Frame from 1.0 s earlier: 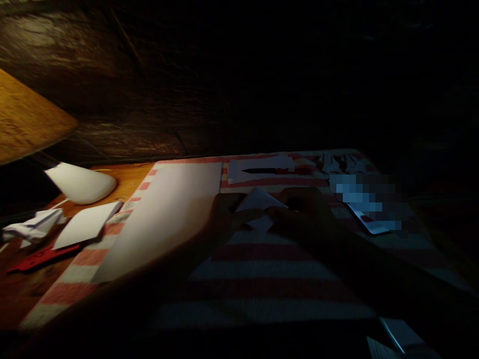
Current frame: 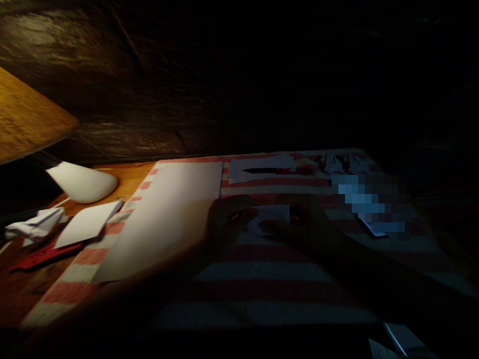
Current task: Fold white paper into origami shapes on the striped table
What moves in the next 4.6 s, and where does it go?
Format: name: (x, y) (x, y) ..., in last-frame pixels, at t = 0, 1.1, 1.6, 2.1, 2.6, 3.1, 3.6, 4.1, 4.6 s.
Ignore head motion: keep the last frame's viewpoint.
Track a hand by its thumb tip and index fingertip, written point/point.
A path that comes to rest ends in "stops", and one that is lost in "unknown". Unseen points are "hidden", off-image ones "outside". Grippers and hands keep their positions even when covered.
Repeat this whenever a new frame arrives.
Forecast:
small folded white origami paper: (268, 216) (266, 216) (263, 225) (267, 238) (264, 242) (260, 216) (264, 200) (269, 211) (268, 214)
left hand: (264, 210)/(259, 220) (270, 220)/(256, 225) (271, 229)/(260, 234) (276, 232)/(265, 231) (268, 207)/(270, 213) (251, 190)/(245, 214) (257, 193)/(253, 211) (269, 211)/(263, 223) (271, 222)/(266, 219)
right hand: (263, 228)/(276, 227) (261, 232)/(266, 229) (275, 231)/(285, 237) (269, 226)/(284, 235) (267, 215)/(282, 228) (265, 208)/(274, 219) (271, 198)/(275, 206) (273, 200)/(280, 207) (278, 197)/(287, 205)

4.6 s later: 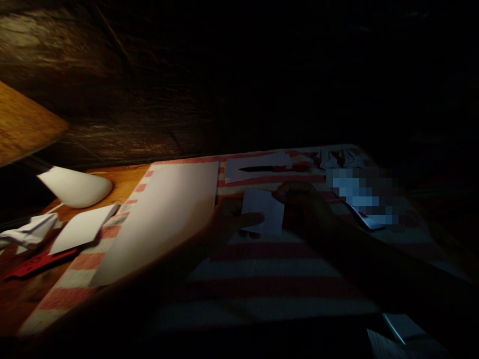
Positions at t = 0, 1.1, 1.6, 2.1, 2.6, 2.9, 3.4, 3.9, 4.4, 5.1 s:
small folded white origami paper: (264, 211) (268, 208) (268, 209) (271, 203) (269, 208) (265, 212) (263, 219) (267, 204) (261, 204) (251, 205)
left hand: (267, 219)/(263, 217) (272, 224)/(260, 232) (269, 220)/(259, 231) (269, 214)/(254, 228) (257, 198)/(249, 213) (260, 203)/(249, 213) (250, 200)/(240, 210) (267, 213)/(263, 210) (262, 210)/(261, 207) (257, 202)/(255, 191)
right hand: (273, 194)/(282, 202) (266, 210)/(268, 206) (269, 199)/(270, 209) (265, 203)/(267, 204) (261, 208)/(264, 209) (256, 216)/(258, 213) (254, 217)/(263, 222) (263, 200)/(267, 202) (272, 191)/(280, 198) (272, 211)/(263, 196)

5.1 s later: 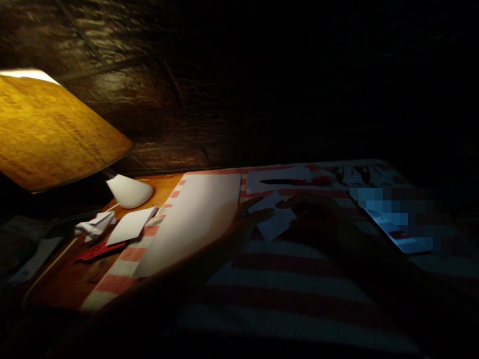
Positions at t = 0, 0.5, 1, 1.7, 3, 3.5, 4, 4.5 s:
small folded white origami paper: (272, 215) (274, 217) (276, 221) (282, 225) (277, 223) (277, 219) stops
left hand: (278, 213)/(275, 203) (278, 216)/(277, 205) (282, 221)/(281, 207) (286, 225)/(287, 219) (288, 223)/(282, 220) (288, 223)/(285, 219) (289, 223)/(285, 219) (291, 227)/(282, 226)
right hand: (293, 223)/(284, 208) (293, 220)/(285, 213) (291, 217)/(287, 216) (289, 212)/(291, 215) (290, 211)/(293, 214) (288, 210)/(294, 214) (289, 210)/(295, 214) (291, 216)/(295, 220)

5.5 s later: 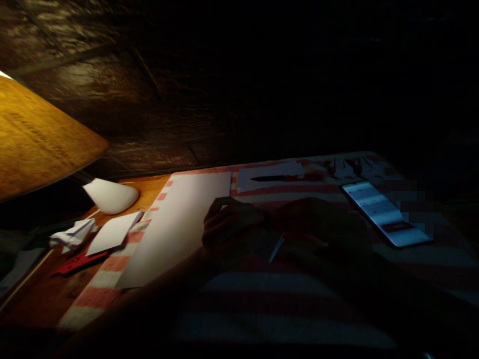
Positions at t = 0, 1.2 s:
small folded white origami paper: (277, 247) (272, 232)
left hand: (264, 230)/(265, 235) (281, 233)/(273, 237)
right hand: (285, 245)/(276, 230) (278, 223)/(287, 227)

